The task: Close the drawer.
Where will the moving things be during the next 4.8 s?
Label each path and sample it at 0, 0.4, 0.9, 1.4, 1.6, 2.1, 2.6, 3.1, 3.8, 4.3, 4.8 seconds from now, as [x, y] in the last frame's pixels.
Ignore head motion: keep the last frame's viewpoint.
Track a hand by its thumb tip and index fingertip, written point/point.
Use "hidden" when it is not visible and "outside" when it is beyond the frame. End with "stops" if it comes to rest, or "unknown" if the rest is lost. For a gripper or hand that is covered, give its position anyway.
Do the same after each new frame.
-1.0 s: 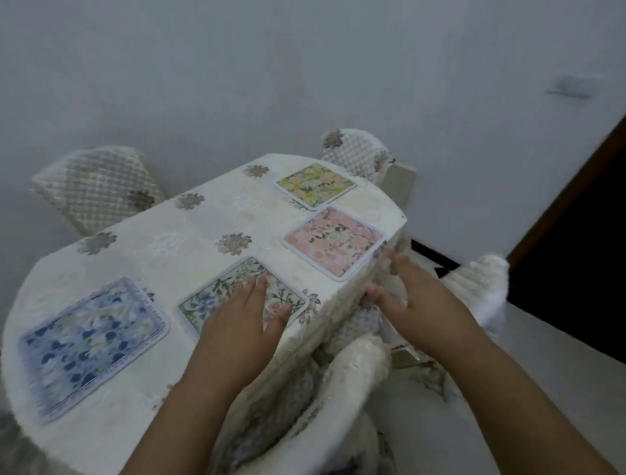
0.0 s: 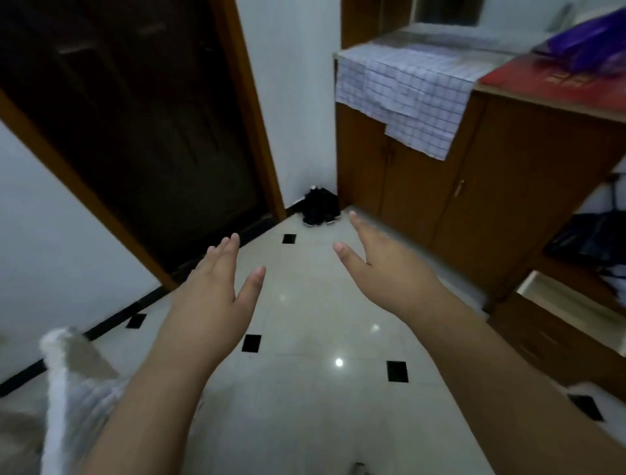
left hand: [261, 264]/[234, 226] [396, 210]/[381, 182] [514, 199]/[517, 170] [615, 206]/[613, 178] outside outside outside [609, 299]/[605, 281] [544, 343]/[540, 334] [512, 346]/[509, 327] [514, 330]/[501, 329]
right hand: [338, 240]/[351, 205] [457, 220]/[481, 198] [591, 236]/outside outside outside outside outside outside [571, 357]/[570, 353] [545, 371]/[563, 366] [555, 365]/[552, 352]

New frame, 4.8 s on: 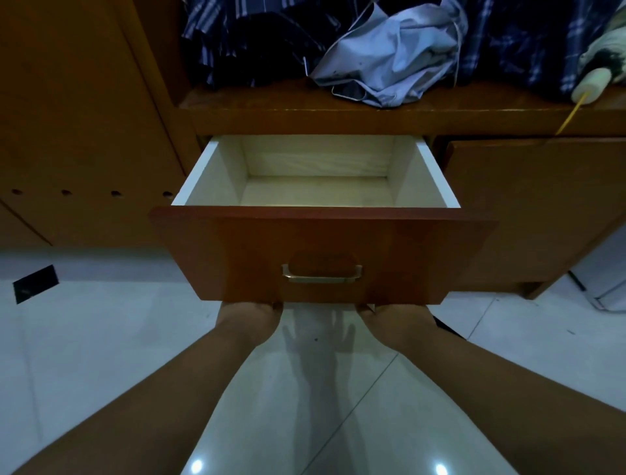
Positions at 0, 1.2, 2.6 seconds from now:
upper wooden drawer with white interior: [321, 225] [319, 197] [321, 184]
lower wooden drawer with metal handle: hidden [318, 276] [320, 256]
left hand: [277, 300]/[261, 313] [293, 259]/[267, 205] [296, 270]/[277, 236]
right hand: [370, 317]/[353, 294] [342, 245]/[360, 190] [341, 266]/[368, 239]

